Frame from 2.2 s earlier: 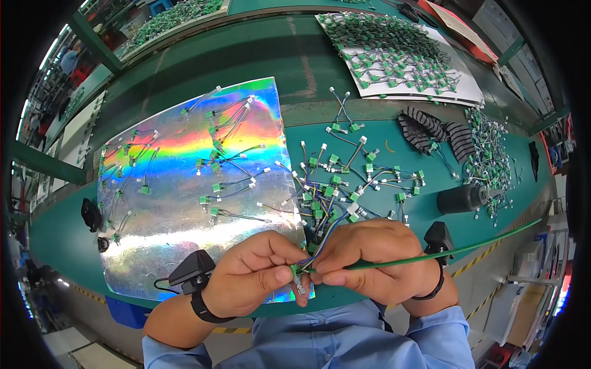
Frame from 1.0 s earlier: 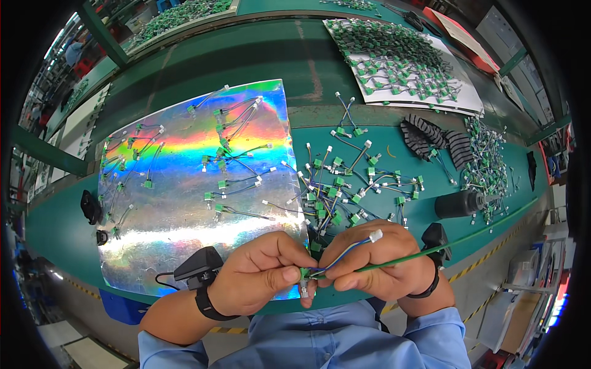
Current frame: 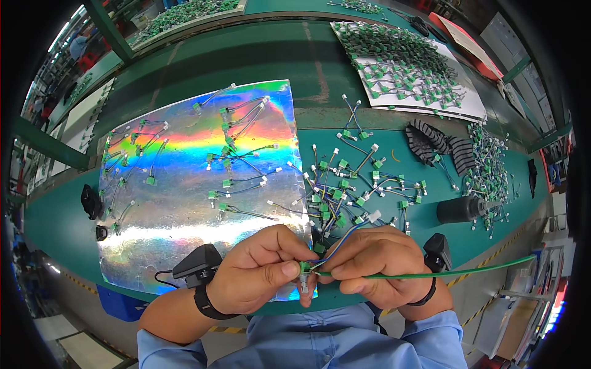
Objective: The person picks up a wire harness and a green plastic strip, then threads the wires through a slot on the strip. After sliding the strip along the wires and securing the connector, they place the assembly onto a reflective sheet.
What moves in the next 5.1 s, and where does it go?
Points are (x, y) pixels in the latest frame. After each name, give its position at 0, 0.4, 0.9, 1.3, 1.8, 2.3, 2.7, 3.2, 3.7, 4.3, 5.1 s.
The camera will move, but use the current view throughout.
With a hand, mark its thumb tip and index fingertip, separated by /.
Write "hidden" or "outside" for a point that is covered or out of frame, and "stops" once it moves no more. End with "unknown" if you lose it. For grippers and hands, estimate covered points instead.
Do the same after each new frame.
wire harness with green component and white connector: (324, 259) (326, 258) (327, 263) (322, 256) (314, 245) (316, 247) (318, 252) (329, 232) (342, 241) (327, 245) (330, 237)
long green plastic strip: (432, 275) (436, 267) (427, 244) (424, 250) (426, 266) (424, 263) (425, 266) (434, 258) (437, 255) (423, 278) (434, 229)
left hand: (289, 266)/(309, 258) (294, 268)/(310, 259) (296, 271)/(310, 261) (293, 266)/(309, 255) (283, 259)/(301, 251) (282, 262)/(300, 252) (286, 265)/(300, 252) (303, 257)/(303, 240) (298, 258)/(313, 247) (294, 253)/(303, 234) (293, 253)/(291, 234)
right hand: (339, 292)/(340, 273) (336, 285)/(335, 272) (340, 283)/(330, 278) (341, 277)/(333, 272) (348, 302)/(338, 285) (340, 281)/(337, 270) (338, 282)/(334, 271) (326, 249)/(328, 239) (327, 251)/(328, 244) (328, 252)/(330, 241) (317, 252)/(315, 242)

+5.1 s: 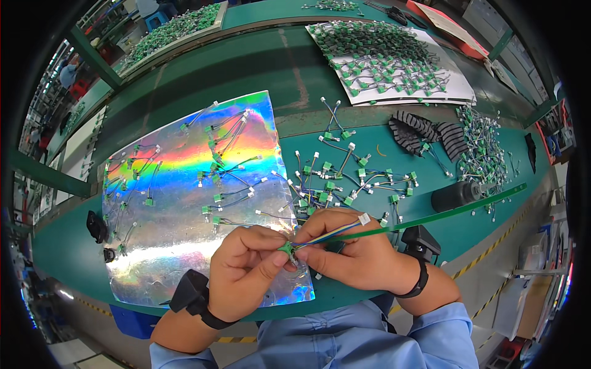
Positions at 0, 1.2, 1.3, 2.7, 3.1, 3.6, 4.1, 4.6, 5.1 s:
wire harness with green component and white connector: (316, 240) (318, 243) (318, 243) (290, 297) (285, 280) (291, 266) (321, 247) (300, 237) (307, 244)
long green plastic strip: (421, 221) (431, 252) (431, 249) (415, 233) (422, 245) (416, 230) (421, 230) (429, 223) (417, 247)
left hand: (281, 258)/(277, 240) (284, 259)/(285, 246) (284, 258)/(286, 244) (288, 269)/(287, 266) (273, 240)/(273, 248) (269, 244)/(279, 247) (295, 269)/(302, 251) (283, 260)/(296, 240) (282, 265)/(300, 247)
right hand: (304, 255)/(302, 246) (309, 255)/(310, 246) (311, 252)/(311, 245) (322, 265)/(316, 262) (315, 264)/(296, 249) (302, 265)/(300, 259) (323, 257)/(324, 255) (338, 223)/(328, 213) (329, 272)/(327, 250)

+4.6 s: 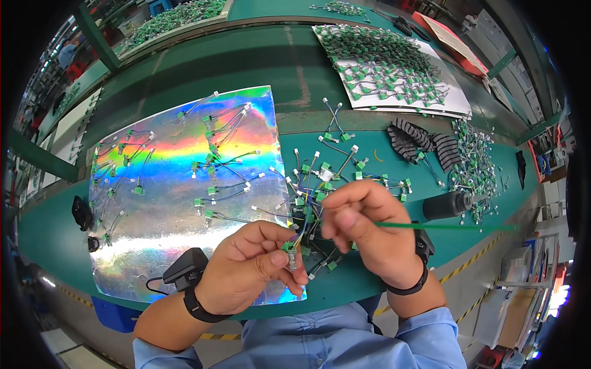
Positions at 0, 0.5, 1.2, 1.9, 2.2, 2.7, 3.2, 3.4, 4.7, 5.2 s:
wire harness with green component and white connector: (299, 235) (306, 242) (307, 257) (333, 274) (335, 275) (329, 270) (309, 248) (314, 246) (318, 245) (311, 243)
long green plastic strip: (429, 227) (418, 250) (419, 259) (410, 263) (410, 262) (409, 290) (410, 265) (410, 270) (413, 273) (403, 298)
left hand: (281, 258)/(294, 238) (280, 263)/(299, 245) (288, 273)/(290, 247) (294, 288)/(297, 267) (295, 289)/(298, 268) (295, 286)/(296, 267) (291, 284)/(287, 253) (288, 278)/(283, 249) (285, 265)/(286, 249) (282, 267)/(278, 252)
right hand: (341, 223)/(331, 212) (331, 272)/(331, 249) (321, 271)/(329, 254) (318, 285)/(329, 273) (319, 287)/(334, 273) (315, 283)/(333, 272) (320, 265)/(320, 251) (311, 264)/(308, 251) (311, 261)/(312, 251) (300, 260)/(305, 250)

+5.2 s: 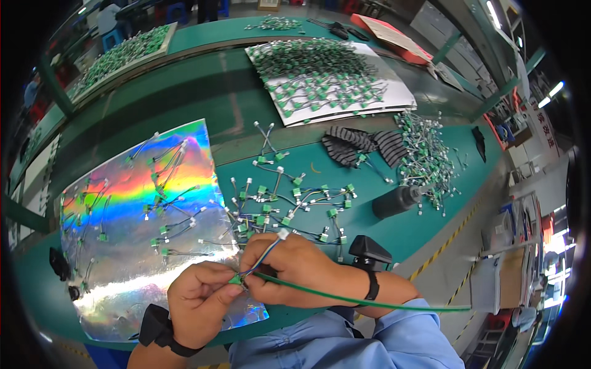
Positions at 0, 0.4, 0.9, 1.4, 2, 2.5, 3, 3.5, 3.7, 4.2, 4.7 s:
wire harness with green component and white connector: (256, 265) (259, 262) (245, 264) (245, 271) (254, 272) (257, 277) (228, 278) (231, 301) (235, 304) (269, 320) (275, 312)
long green plastic strip: (360, 302) (371, 277) (348, 288) (337, 283) (343, 284) (353, 283) (367, 296) (350, 275) (356, 278) (344, 270) (359, 278)
left hand: (234, 291)/(226, 278) (237, 285)/(228, 271) (224, 284)/(234, 265) (225, 290)/(238, 269) (230, 296)/(241, 275) (230, 298)/(239, 279) (216, 291)/(216, 270) (205, 291)/(208, 268) (213, 295)/(215, 277) (234, 300)/(245, 286) (246, 296)/(251, 286)
right hand: (250, 282)/(251, 272) (258, 270)/(261, 265) (256, 273)/(258, 271) (263, 298)/(262, 284) (263, 301)/(263, 291) (263, 300)/(261, 292) (252, 296)/(262, 288) (247, 301)/(247, 291) (255, 303)/(253, 292) (270, 308)/(271, 296) (269, 305)/(275, 295)

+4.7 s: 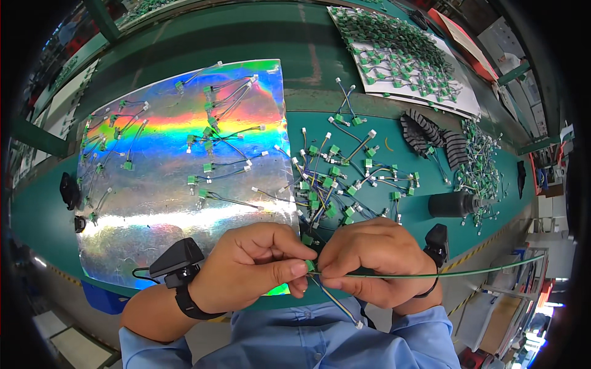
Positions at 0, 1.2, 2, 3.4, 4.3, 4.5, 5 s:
wire harness with green component and white connector: (327, 292) (319, 286) (310, 282) (312, 236) (311, 248) stops
long green plastic strip: (432, 276) (385, 204) (359, 152) (420, 261) (425, 250) (430, 249) (433, 268)
left hand: (299, 267)/(307, 257) (297, 267)/(290, 260) (284, 246)/(279, 238) (284, 241)/(293, 234) (289, 273)/(298, 252) (288, 274)/(300, 251) (287, 276)/(298, 256)
right hand: (327, 284)/(338, 274) (310, 271)/(319, 263) (301, 265)/(311, 254) (322, 252)/(326, 242) (333, 279)/(339, 270) (332, 281)/(339, 272) (325, 283)/(332, 276)

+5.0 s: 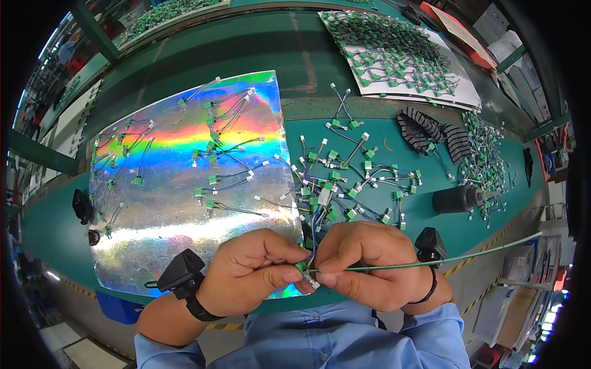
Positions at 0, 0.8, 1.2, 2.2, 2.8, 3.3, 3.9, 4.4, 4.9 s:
wire harness with green component and white connector: (313, 252) (280, 228) (299, 239) (303, 228) (301, 225) (286, 231) (301, 224) (304, 236) (302, 235)
long green plastic strip: (432, 263) (408, 274) (421, 301) (378, 311) (405, 277) (400, 296) (367, 312) (399, 286) (408, 280)
left hand: (290, 276)/(300, 257) (276, 254)/(270, 234) (286, 253)/(287, 234) (291, 252)/(293, 233) (291, 253)/(293, 234) (284, 258)/(277, 239) (286, 244)/(289, 227) (291, 255)/(291, 242) (284, 255)/(289, 242)
right hand: (326, 282)/(332, 275) (314, 274)/(323, 259) (321, 267)/(330, 260) (316, 260)/(325, 256) (321, 258)/(332, 252) (309, 265)/(317, 260) (314, 260)/(321, 259) (332, 262)/(341, 254) (326, 268)/(333, 261)

